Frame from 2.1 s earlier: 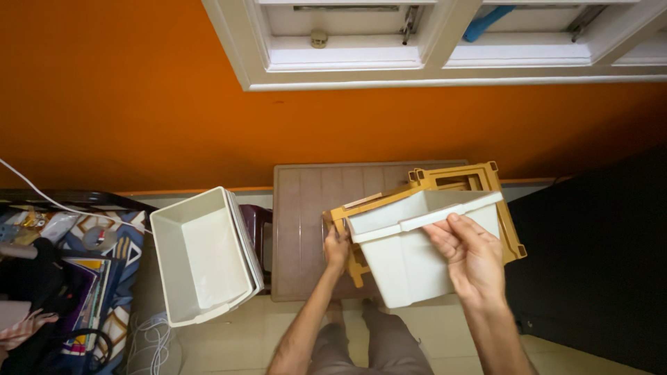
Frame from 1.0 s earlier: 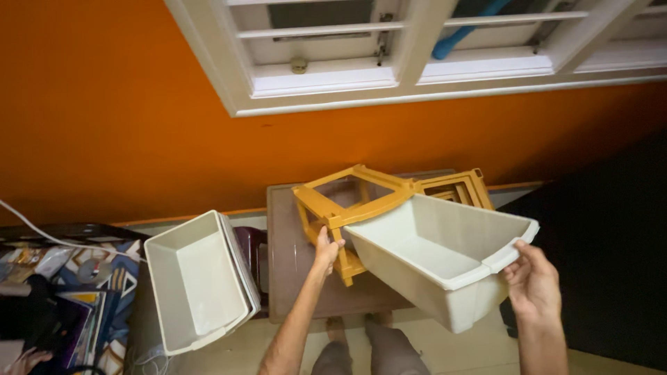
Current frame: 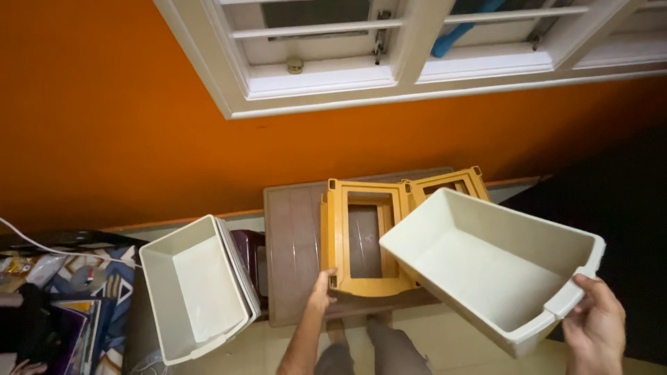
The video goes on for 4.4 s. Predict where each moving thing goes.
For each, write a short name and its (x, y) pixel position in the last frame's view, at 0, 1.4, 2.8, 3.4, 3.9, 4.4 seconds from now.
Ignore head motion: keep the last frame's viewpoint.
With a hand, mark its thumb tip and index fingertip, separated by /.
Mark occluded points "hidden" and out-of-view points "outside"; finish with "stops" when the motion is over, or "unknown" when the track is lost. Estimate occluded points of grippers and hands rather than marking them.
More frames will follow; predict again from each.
white plastic drawer bin: (492, 266) (157, 281) (184, 286) stops
flat yellow plastic rack frame: (373, 236) (344, 245) (344, 245) (361, 236) (366, 234) (320, 225)
yellow plastic rack frame with legs: (363, 250) (337, 253) (337, 253) (357, 246) (361, 244) (363, 226)
left hand: (336, 263)/(335, 268) (174, 359)/(163, 351) (184, 327)/(154, 324) (332, 301)/(332, 276) (365, 305)/(357, 280) (359, 279)/(337, 248)
right hand: (581, 279)/(580, 275) (247, 307)/(251, 300) (297, 318)/(300, 314) (389, 276)/(393, 276) (395, 264)/(409, 262) (353, 259)/(348, 254)

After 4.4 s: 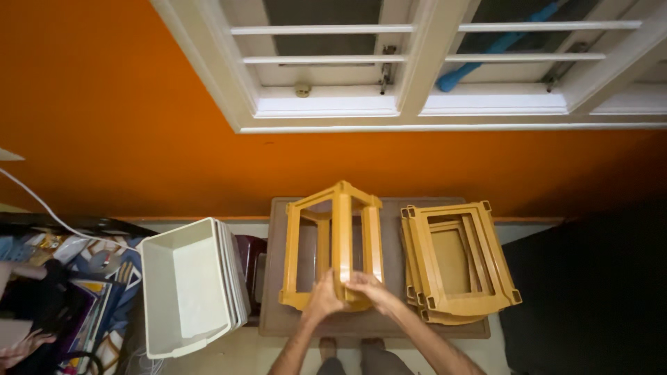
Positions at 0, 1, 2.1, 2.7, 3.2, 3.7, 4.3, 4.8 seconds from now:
flat yellow plastic rack frame: (315, 248) (314, 263) (354, 264) (375, 261) (379, 260) (369, 262) (363, 265) (400, 230)
yellow plastic rack frame with legs: (360, 253) (351, 313) (381, 320) (402, 323) (400, 320) (394, 321) (394, 328) (410, 318)
left hand: (350, 305)/(333, 270) (339, 254)/(343, 223) (377, 255)/(383, 226) (387, 266)/(396, 233) (387, 268)/(400, 235) (384, 261)/(391, 245) (372, 251)/(377, 246) (347, 260)/(355, 257)
right hand: (345, 285)/(343, 277) (356, 247)/(358, 233) (400, 256)/(405, 247) (420, 265)/(419, 252) (411, 268)/(417, 256) (414, 270)/(417, 258) (414, 268)/(414, 249) (486, 210)/(515, 198)

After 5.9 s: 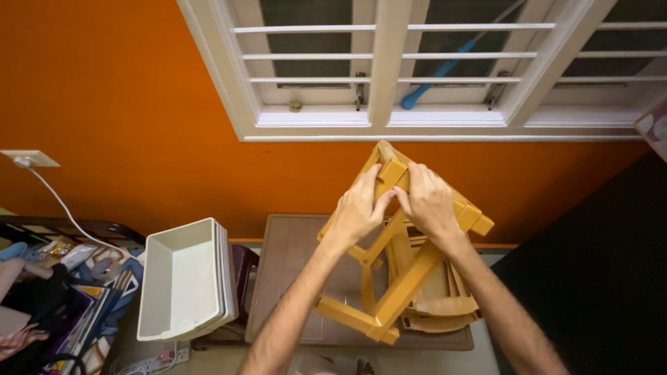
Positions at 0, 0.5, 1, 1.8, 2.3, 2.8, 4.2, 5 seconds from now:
flat yellow plastic rack frame: (360, 193) (347, 216) (331, 231) (328, 234) (325, 236) (317, 229) (353, 191) (331, 193)
yellow plastic rack frame with legs: (406, 273) (398, 288) (396, 284) (391, 288) (387, 293) (381, 288) (409, 249) (381, 259)
left hand: (392, 192)/(376, 163) (383, 199)/(366, 179) (377, 196)/(358, 177) (374, 199)/(356, 180) (373, 198)/(356, 180) (363, 190)/(347, 173) (319, 199)/(313, 183) (379, 178)/(364, 166)
right hand: (395, 187)/(409, 165) (385, 196)/(400, 171) (380, 195)/(394, 170) (376, 199)/(392, 175) (377, 198)/(393, 175) (374, 195)/(395, 176) (413, 156)/(424, 150) (402, 164)/(394, 175)

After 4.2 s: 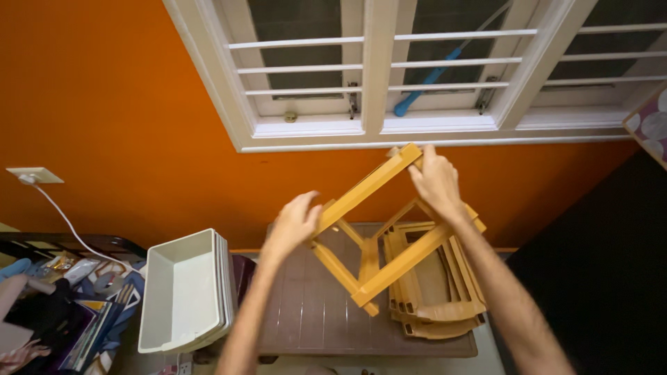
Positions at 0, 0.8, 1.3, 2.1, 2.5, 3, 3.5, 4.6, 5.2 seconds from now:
flat yellow plastic rack frame: (352, 198) (331, 200) (328, 200) (308, 208) (318, 206) (352, 187) (378, 179) (346, 208) (337, 219)
yellow plastic rack frame with legs: (409, 255) (380, 265) (373, 267) (338, 289) (337, 286) (369, 274) (421, 258) (415, 264) (405, 267)
left hand: (319, 207)/(313, 191) (377, 186)/(362, 174) (376, 188)/(360, 176) (335, 198)/(324, 182) (326, 204)/(314, 189) (310, 198)/(306, 183) (292, 231)/(317, 200) (373, 185)/(377, 152) (373, 183)/(372, 169)
right hand: (411, 163)/(422, 157) (400, 171)/(393, 182) (399, 176)/(394, 188) (352, 237)/(355, 220) (342, 258)/(349, 231) (442, 182)/(472, 168) (456, 147)/(467, 146) (401, 167)/(418, 157) (391, 170)/(411, 163)

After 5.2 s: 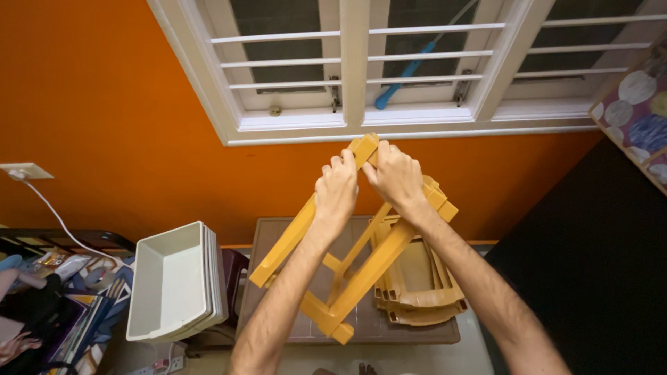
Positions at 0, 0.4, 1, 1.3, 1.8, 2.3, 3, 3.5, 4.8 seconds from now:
flat yellow plastic rack frame: (313, 210) (301, 205) (314, 184) (314, 183) (315, 183) (313, 190) (316, 195) (311, 179) (247, 278)
yellow plastic rack frame with legs: (377, 255) (362, 261) (348, 252) (344, 253) (342, 254) (342, 258) (340, 268) (360, 275) (308, 279)
left hand: (347, 175)/(345, 161) (335, 173)/(338, 161) (322, 176)/(325, 161) (318, 181)/(323, 166) (321, 184)/(323, 168) (323, 186)/(327, 175) (320, 192)/(324, 177) (301, 178)/(304, 161) (223, 286)/(216, 278)
right hand: (363, 162)/(382, 156) (359, 171)/(375, 148) (364, 164)/(339, 177) (356, 173)/(337, 188) (362, 180)/(334, 188) (366, 184)/(341, 199) (367, 192)/(341, 215) (327, 257)/(328, 249) (349, 282)/(342, 271)

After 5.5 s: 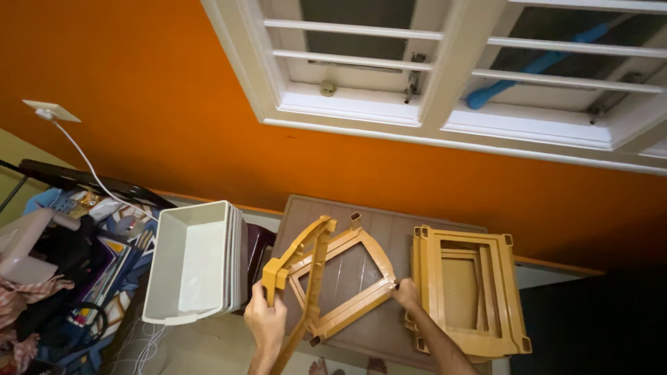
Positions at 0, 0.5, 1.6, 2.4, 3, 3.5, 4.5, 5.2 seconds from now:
flat yellow plastic rack frame: (299, 281) (376, 268) (499, 289) (481, 282) (481, 297) (470, 293) stops
yellow plastic rack frame with legs: (342, 283) (348, 280) (348, 280) (348, 280) (348, 280) (340, 275) (338, 282) (333, 262)
left hand: (274, 292)/(266, 278) (352, 277)/(360, 262) (435, 306)/(427, 293) (432, 314)/(427, 296) (435, 328)/(428, 300) (351, 305)/(341, 296) (277, 341)/(277, 337) (317, 304)/(308, 285)
right hand: (384, 288)/(390, 278) (469, 238)/(428, 243) (578, 352)/(569, 337) (525, 342)/(527, 331) (515, 355)/(519, 350) (458, 276)/(473, 272) (306, 339)/(316, 326) (327, 291)/(331, 284)

